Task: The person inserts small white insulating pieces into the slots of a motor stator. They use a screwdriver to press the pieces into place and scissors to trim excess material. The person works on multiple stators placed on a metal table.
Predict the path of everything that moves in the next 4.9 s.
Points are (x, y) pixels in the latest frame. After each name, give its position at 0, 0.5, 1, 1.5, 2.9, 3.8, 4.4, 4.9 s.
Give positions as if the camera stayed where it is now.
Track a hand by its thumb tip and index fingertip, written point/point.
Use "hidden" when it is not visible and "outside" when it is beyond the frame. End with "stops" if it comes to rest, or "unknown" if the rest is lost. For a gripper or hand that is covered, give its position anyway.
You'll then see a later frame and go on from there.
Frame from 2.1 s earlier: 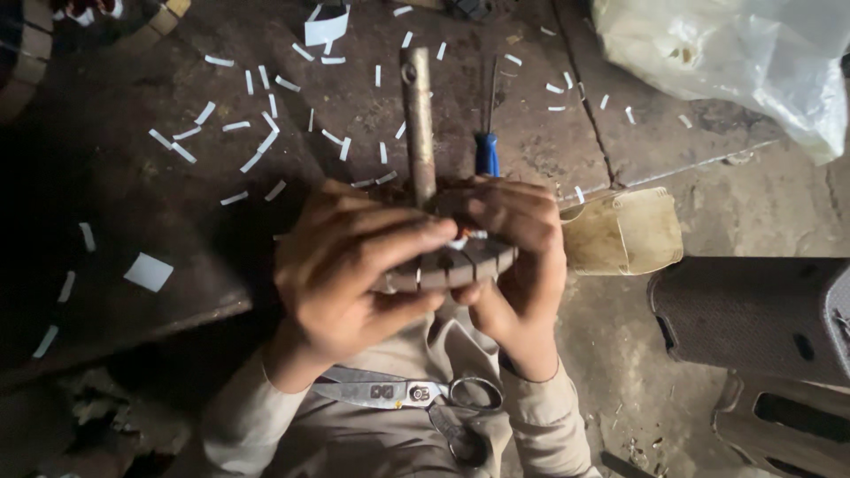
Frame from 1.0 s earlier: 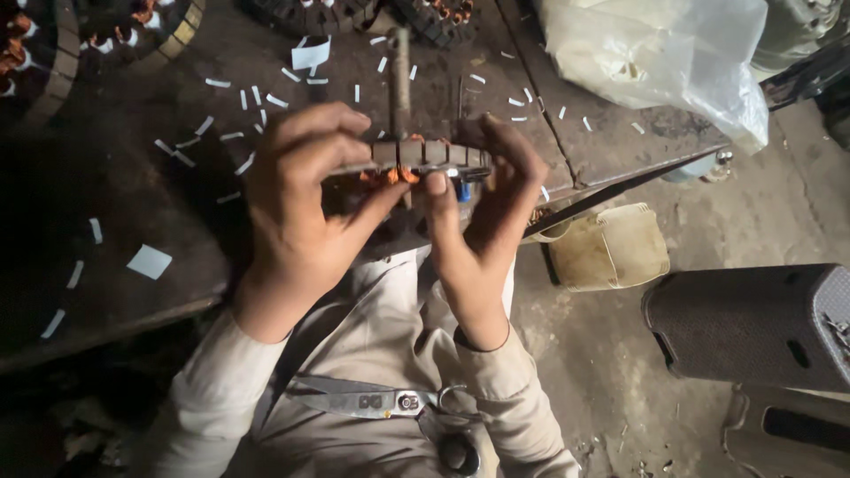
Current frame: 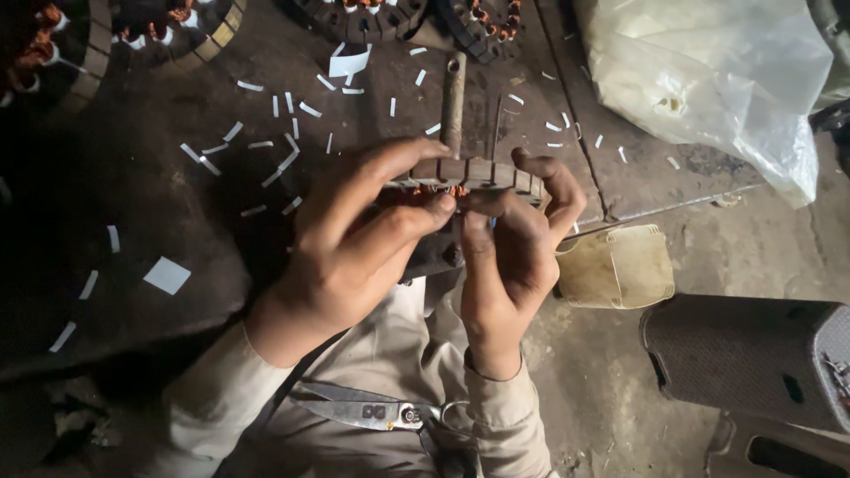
motor stator with copper windings and shaft: (449, 179) (452, 140) (419, 189) stops
large metal scissors: (404, 416) (404, 416) (404, 416) (406, 427) (338, 361) (333, 355) (335, 358) (420, 461)
white insulating paper square: (166, 275) (166, 275) (166, 275) (166, 275) (307, 311) (293, 312) (289, 313) (318, 339)
left hand: (443, 210)/(429, 211) (443, 186)/(443, 140) (355, 236)/(315, 190) (176, 382)/(158, 323) (277, 345)/(272, 323) (278, 345)/(272, 320) (272, 348)/(265, 322) (298, 370)/(302, 348)
right hand: (468, 217)/(479, 208) (474, 156)/(485, 121) (485, 387)/(497, 362) (468, 453)/(456, 416) (295, 402)/(307, 366) (307, 397)/(318, 385) (303, 395)/(331, 387) (471, 477)/(445, 435)

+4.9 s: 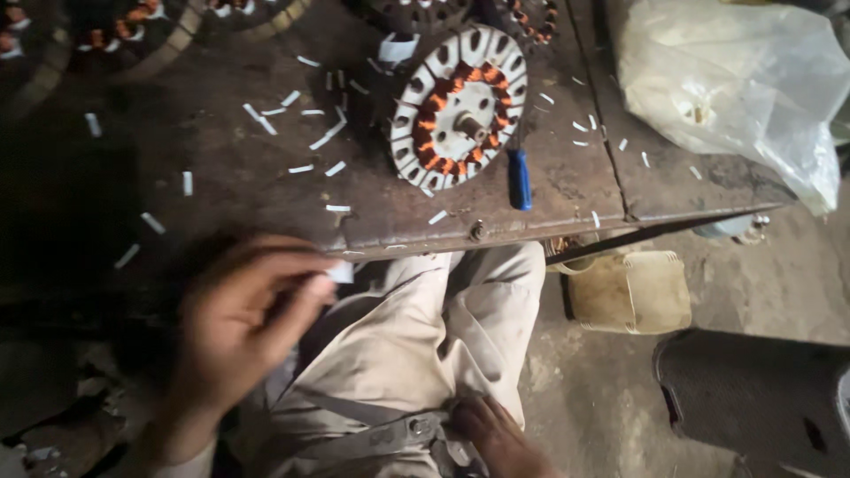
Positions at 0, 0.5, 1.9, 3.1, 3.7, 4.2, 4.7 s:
motor stator with copper windings and shaft: (460, 112) (460, 112) (503, 144) (500, 156) (493, 188) (494, 207) (493, 208)
large metal scissors: (417, 428) (412, 407) stops
white insulating paper square: (340, 272) (468, 341) (547, 163) (546, 155) (539, 170) (533, 181) (535, 179)
left hand: (324, 285)/(330, 264) (465, 343)/(472, 328) (514, 179)/(528, 127) (504, 196)/(530, 132) (512, 228)/(518, 165) (505, 232)/(517, 186) (514, 240)/(511, 191)
right hand: (466, 450)/(444, 406) (479, 358)/(483, 342) (543, 184)/(566, 187) (524, 211)/(528, 171) (497, 235)/(545, 146) (497, 246)/(539, 187) (507, 232)/(540, 181)

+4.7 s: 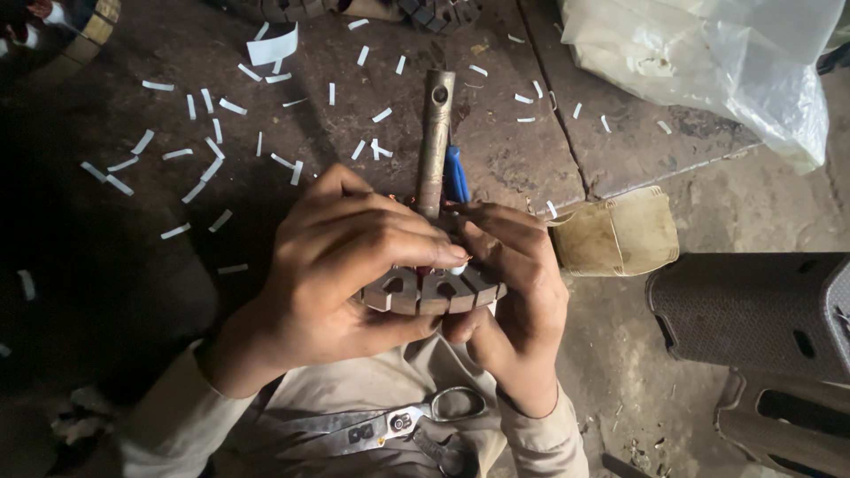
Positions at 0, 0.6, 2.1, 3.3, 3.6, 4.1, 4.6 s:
motor stator with copper windings and shaft: (428, 276) (425, 273) (398, 286) (394, 262) (389, 257) (387, 256) (406, 243)
white insulating paper square: (458, 270) (452, 274) (415, 289) (414, 242) (414, 234) (414, 236) (428, 232)
blue-handled screwdriver: (453, 161) (453, 161) (453, 161) (453, 161) (453, 161) (521, 209) (599, 395)
left hand: (456, 314)/(441, 263) (458, 320)/(444, 261) (404, 316)/(390, 265) (395, 289)/(357, 247) (392, 287)/(346, 241) (398, 284)/(349, 241) (399, 277)/(359, 238)
right hand: (447, 304)/(479, 233) (426, 331)/(471, 232) (387, 360)/(442, 246) (504, 296)/(533, 196) (489, 225)/(497, 196) (555, 236)/(571, 230) (684, 451)/(697, 406)

